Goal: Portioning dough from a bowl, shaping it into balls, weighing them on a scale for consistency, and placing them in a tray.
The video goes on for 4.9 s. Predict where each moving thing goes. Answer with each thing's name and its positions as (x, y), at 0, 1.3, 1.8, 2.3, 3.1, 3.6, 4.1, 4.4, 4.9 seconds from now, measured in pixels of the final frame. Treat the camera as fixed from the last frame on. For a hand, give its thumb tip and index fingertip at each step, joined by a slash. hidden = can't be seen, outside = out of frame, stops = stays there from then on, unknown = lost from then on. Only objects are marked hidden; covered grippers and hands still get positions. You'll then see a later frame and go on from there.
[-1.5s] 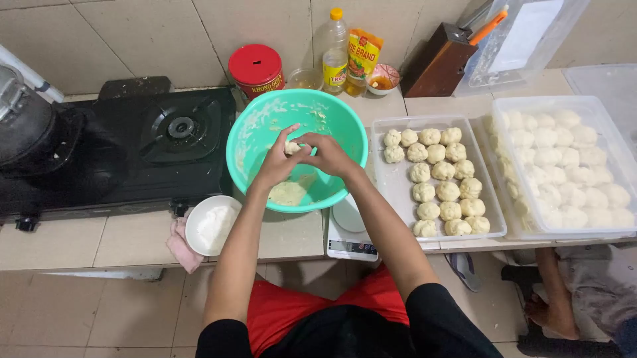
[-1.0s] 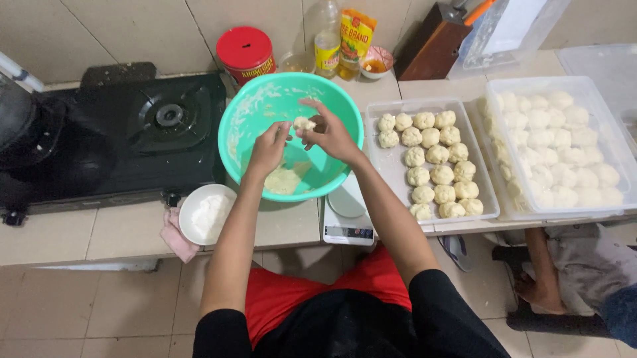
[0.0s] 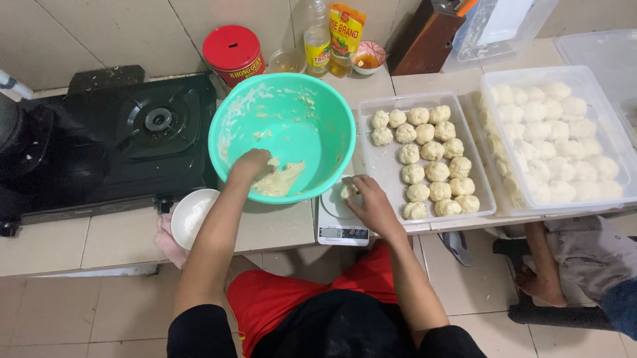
left hand: (273, 169)/(269, 161) (268, 146)/(265, 144) (308, 162)/(313, 151) (313, 175)/(310, 149) (312, 188)/(311, 176) (282, 146)/(281, 141) (282, 154)/(278, 156) (286, 163)/(280, 162) (284, 162)/(285, 160)
right hand: (345, 202)/(345, 181) (351, 197)/(347, 189) (314, 183)/(321, 150) (307, 174)/(306, 163) (326, 194)/(325, 183) (353, 196)/(349, 185) (348, 203)/(348, 174) (349, 199)/(350, 172) (350, 195)/(353, 169)

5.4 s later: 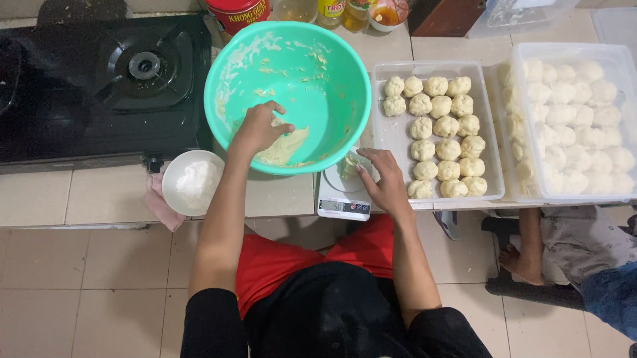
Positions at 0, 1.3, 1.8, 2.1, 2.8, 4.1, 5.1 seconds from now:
left hand: (290, 128)/(283, 113) (279, 119)/(279, 114) (279, 121)/(279, 117) (279, 123)/(276, 122) (280, 129)/(277, 109) (284, 124)/(280, 111) (279, 121)/(274, 113)

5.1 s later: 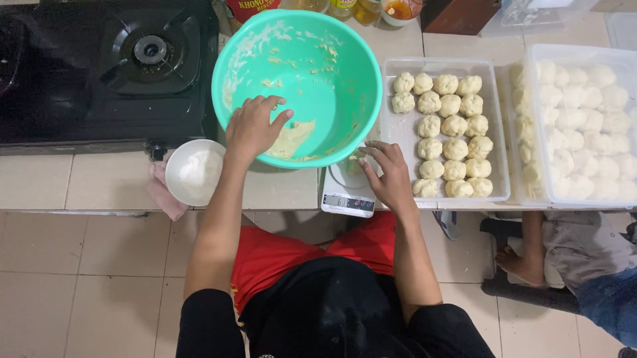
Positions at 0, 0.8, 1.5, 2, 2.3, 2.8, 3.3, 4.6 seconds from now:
sticky lump of dough: (293, 139) (293, 139) (285, 140) (280, 143) (280, 143) (289, 148) stops
left hand: (287, 113)/(282, 104) (276, 107)/(279, 100) (278, 111)/(279, 105) (275, 112)/(278, 104) (270, 117)/(287, 106) (302, 134)/(301, 125) (290, 133)/(289, 124) (290, 133)/(288, 127)
right hand: (362, 158)/(360, 150) (301, 116)/(294, 113) (313, 128)/(309, 129) (299, 124)/(299, 122) (300, 122)/(300, 121) (316, 132)/(314, 132) (365, 169)/(371, 156) (369, 156)/(371, 153)

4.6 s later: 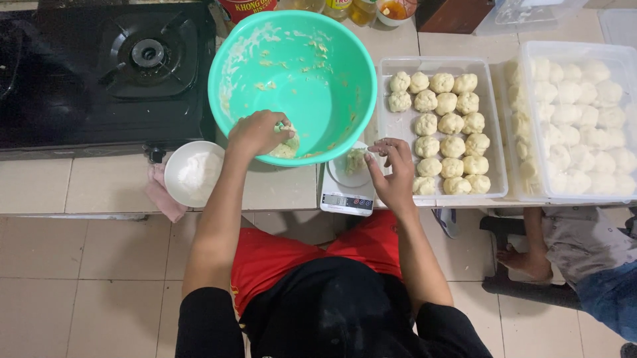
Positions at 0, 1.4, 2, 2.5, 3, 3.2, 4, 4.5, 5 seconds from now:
left hand: (289, 133)/(288, 128) (282, 133)/(284, 123) (293, 138)/(286, 130) (289, 139)/(286, 131) (290, 139)/(287, 133) (290, 138)/(287, 133) (290, 137)/(286, 132) (287, 136)/(293, 127) (289, 134)/(290, 113)
right hand: (368, 154)/(371, 151) (297, 141)/(288, 132) (298, 135)/(296, 130) (348, 137)/(340, 128) (363, 187)/(368, 173) (363, 182)/(368, 165) (365, 177)/(366, 156) (369, 167)/(374, 153) (347, 168)/(361, 140)

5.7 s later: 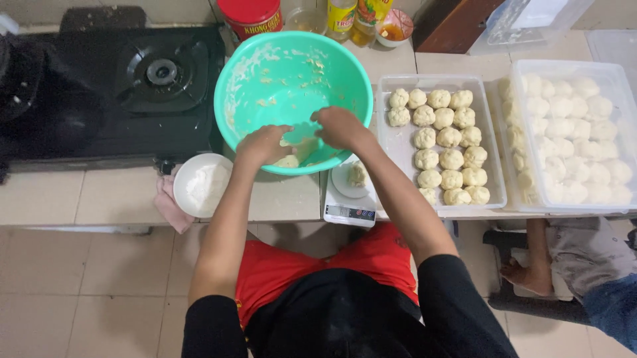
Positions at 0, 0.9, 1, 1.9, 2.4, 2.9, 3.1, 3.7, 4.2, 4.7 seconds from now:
small dough ball: (357, 174) (357, 174) (357, 174) (357, 174) (357, 174) (358, 178) (354, 177) (374, 160) (296, 139) (294, 136)
left hand: (294, 149)/(292, 129) (298, 146)/(294, 140) (291, 148)/(290, 141) (297, 152)/(289, 141) (297, 148)/(291, 139) (296, 147)/(290, 139) (295, 146)/(289, 139) (303, 124)/(302, 113) (279, 100)/(303, 110) (279, 114)/(297, 103)
right hand: (316, 133)/(319, 126) (305, 141)/(305, 136) (312, 137)/(310, 132) (360, 190)/(361, 189) (369, 188)/(371, 164) (357, 195)/(356, 160) (355, 190)/(350, 165) (376, 168)/(377, 142) (290, 154)/(289, 112) (334, 100)/(321, 124)

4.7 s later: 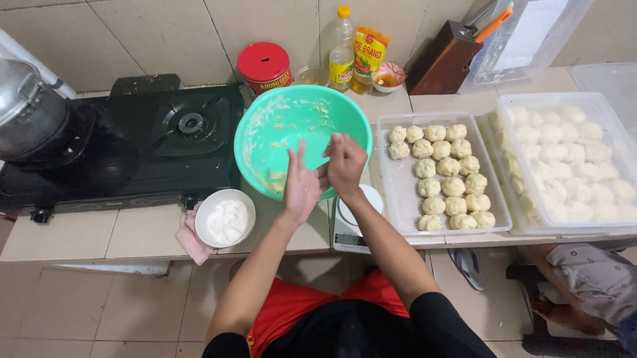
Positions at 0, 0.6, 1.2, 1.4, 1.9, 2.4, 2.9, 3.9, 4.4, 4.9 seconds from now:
small dough ball: (301, 168) (298, 164) (383, 151) (418, 153) (422, 150) (402, 158) (408, 172) stops
sticky lump of dough: (278, 181) (278, 181) (278, 181) (278, 181) (278, 181) (278, 181) (296, 186) (295, 185) (305, 156) (370, 90)
left hand: (288, 149)/(305, 141) (279, 141)/(302, 161) (290, 143)/(297, 136) (293, 145)/(302, 144) (299, 148)/(305, 150) (295, 150)/(291, 146) (289, 154)/(288, 153) (297, 175)/(292, 144) (303, 170)/(298, 158) (299, 174)/(295, 167)
right hand: (335, 135)/(325, 157) (306, 171)/(289, 140) (375, 141)/(376, 135) (440, 131)/(423, 142) (418, 145)/(435, 122) (396, 157)/(399, 150) (306, 186)/(308, 179) (297, 174)/(292, 170) (302, 157)/(297, 150) (369, 90)/(366, 79)

